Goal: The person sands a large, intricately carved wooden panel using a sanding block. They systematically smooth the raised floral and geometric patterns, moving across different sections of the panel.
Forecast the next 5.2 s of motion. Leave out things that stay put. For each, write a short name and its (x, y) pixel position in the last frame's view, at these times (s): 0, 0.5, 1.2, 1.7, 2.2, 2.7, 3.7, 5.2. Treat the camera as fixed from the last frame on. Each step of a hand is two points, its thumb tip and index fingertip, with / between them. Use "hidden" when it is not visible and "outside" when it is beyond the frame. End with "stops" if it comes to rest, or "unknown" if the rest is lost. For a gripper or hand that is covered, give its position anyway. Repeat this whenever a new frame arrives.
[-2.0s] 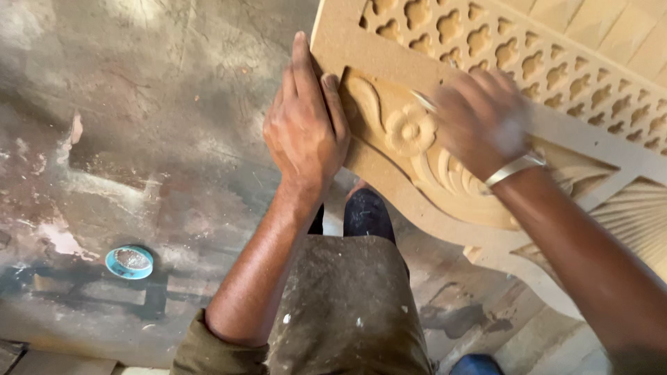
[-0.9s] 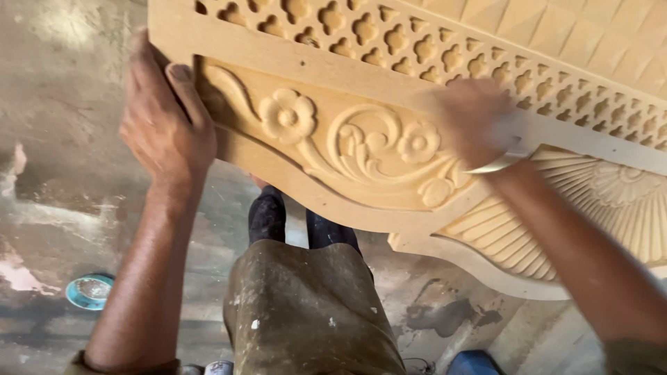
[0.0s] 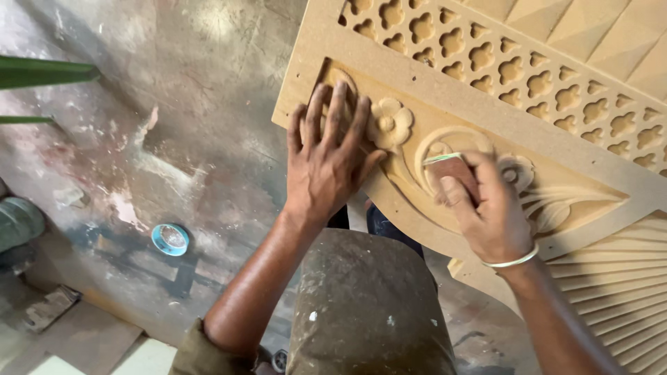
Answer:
folded reddish-brown sandpaper with green backing: (450, 175) (405, 153) (384, 127) (396, 117) (373, 99) (388, 104) (394, 143) (421, 176)
left hand: (379, 153)/(361, 99) (362, 84)/(344, 40) (360, 68)/(351, 36) (356, 64)/(354, 33) (357, 64)/(355, 37) (357, 64)/(350, 35) (327, 74)/(327, 74) (325, 77)/(323, 81)
right hand: (440, 170)/(444, 154) (403, 137)/(412, 128) (392, 127)/(399, 104) (390, 113)/(389, 94) (390, 110)/(392, 92) (393, 138)/(387, 95) (399, 139)/(386, 131) (441, 178)/(414, 167)

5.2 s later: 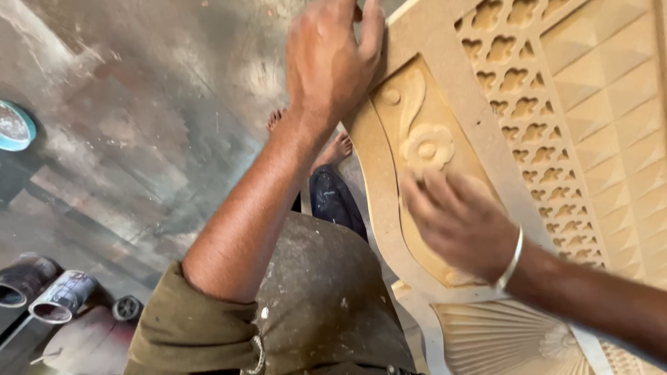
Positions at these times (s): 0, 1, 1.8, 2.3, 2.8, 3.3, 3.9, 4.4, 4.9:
folded reddish-brown sandpaper with green backing: (415, 179) (415, 166) (420, 155) (421, 153) (470, 132) (413, 140) (420, 128) (435, 166) (446, 158)
left hand: (373, 7)/(361, 9) (399, 35)/outside (391, 24)/outside (402, 30)/outside (417, 39)/outside (426, 43)/outside (427, 41)/outside (440, 47)/outside (450, 43)/outside
right hand: (434, 190)/(411, 167) (427, 173)/(420, 148) (408, 160)/(409, 133) (418, 159)/(431, 129) (440, 165)/(442, 138) (427, 168)/(430, 149) (428, 170)/(431, 142) (424, 171)/(430, 144) (447, 177)/(445, 152)

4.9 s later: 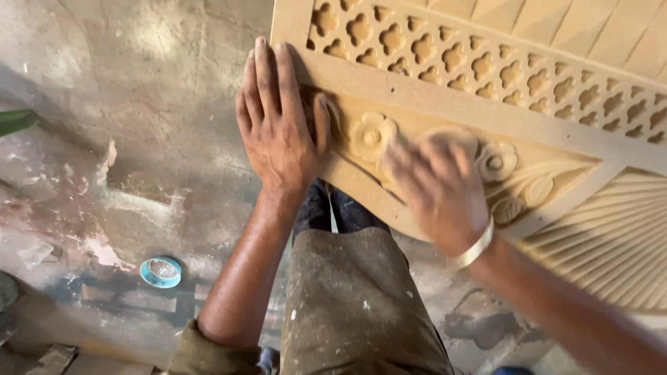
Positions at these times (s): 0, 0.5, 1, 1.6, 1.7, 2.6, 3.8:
folded reddish-brown sandpaper with green backing: (389, 153) (406, 119) (392, 128) (407, 105) (398, 107) (413, 102) (423, 118)
left hand: (316, 93)/(272, 46) (307, 87)/(274, 41) (342, 101)/(318, 37) (347, 112)/(332, 47) (350, 113)/(332, 44) (353, 112)/(340, 44) (368, 139)/(375, 83)
right hand: (403, 164)/(384, 151) (411, 160)/(406, 129) (396, 146)/(384, 133) (408, 115)/(401, 103) (404, 111)/(398, 94) (418, 107)/(410, 94) (419, 123)/(421, 106)

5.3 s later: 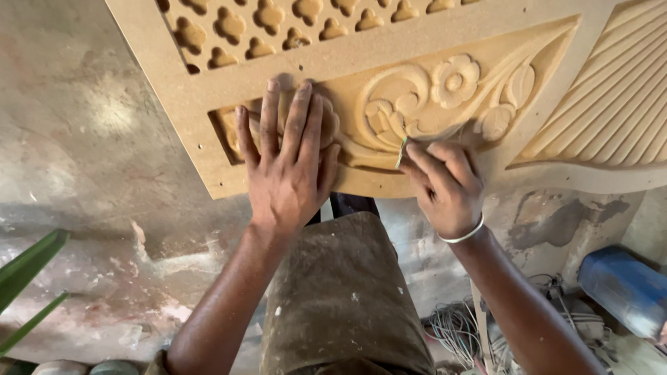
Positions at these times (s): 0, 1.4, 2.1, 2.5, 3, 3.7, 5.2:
folded reddish-brown sandpaper with green backing: (405, 154) (387, 132) (355, 156) (380, 160) (324, 143) (342, 117) (375, 139)
left hand: (342, 145)/(323, 100) (368, 206)/(363, 175) (291, 127)/(265, 83) (273, 124)/(252, 72) (273, 125)/(251, 76) (277, 111)/(257, 69) (285, 108)/(267, 64)
right hand: (402, 151)/(404, 133) (393, 143)/(392, 134) (360, 161)/(363, 151) (369, 155)/(370, 146) (340, 150)/(339, 137) (346, 120)/(356, 114) (387, 136)/(387, 130)

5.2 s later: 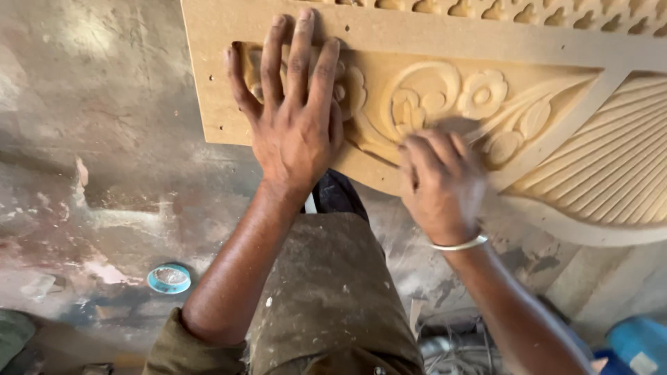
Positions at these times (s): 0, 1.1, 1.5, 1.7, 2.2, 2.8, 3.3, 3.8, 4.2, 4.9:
folded reddish-brown sandpaper with green backing: (405, 152) (417, 152) (368, 117) (401, 151) (452, 140) (421, 144) (413, 132) (429, 140) (450, 145) (480, 135)
left hand: (331, 95)/(334, 45) (320, 90)/(323, 40) (317, 85)/(318, 39) (318, 86)/(317, 39) (437, 239)/(443, 191) (372, 101)/(362, 48) (366, 99)/(362, 47) (370, 102)/(361, 47) (375, 103)/(367, 48) (424, 181)/(433, 138)
right hand: (418, 152)/(421, 147) (390, 134)/(401, 125) (381, 131)/(391, 124) (388, 135)/(398, 134) (458, 141)/(461, 132) (425, 140)/(428, 135) (425, 136)/(431, 134) (441, 129)/(441, 126) (463, 131)/(457, 136) (506, 116)/(503, 113)

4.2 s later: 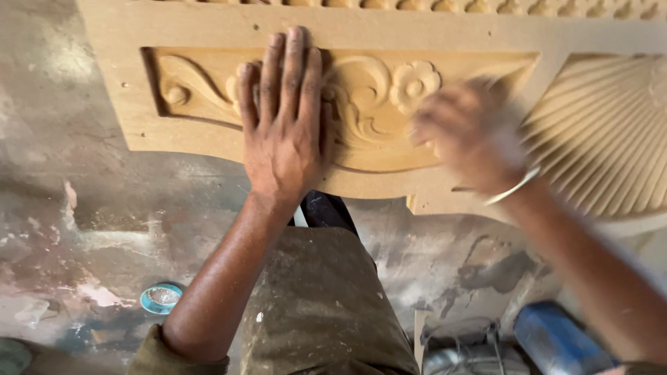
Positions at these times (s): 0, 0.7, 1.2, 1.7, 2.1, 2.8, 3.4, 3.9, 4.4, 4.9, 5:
folded reddish-brown sandpaper with green backing: (417, 132) (446, 118) (445, 103) (424, 130) (470, 188) outside outside outside (419, 279) (450, 247) (452, 257)
left hand: (327, 101)/(307, 46) (392, 174)/(393, 129) (385, 145)/(380, 86) (389, 147)/(388, 85) (445, 221)/(458, 170) outside/(625, 309) outside/(577, 374) (371, 333)/(386, 290) (377, 244)/(388, 200) (412, 214)/(429, 174) (420, 203)/(451, 165)
right hand: (427, 116)/(422, 122) (470, 93)/(465, 91) (459, 95)/(460, 78) (433, 142)/(432, 130) (501, 190)/(492, 162) outside outside outside outside/(524, 357) (445, 347)/(495, 310) (440, 360)/(503, 320)

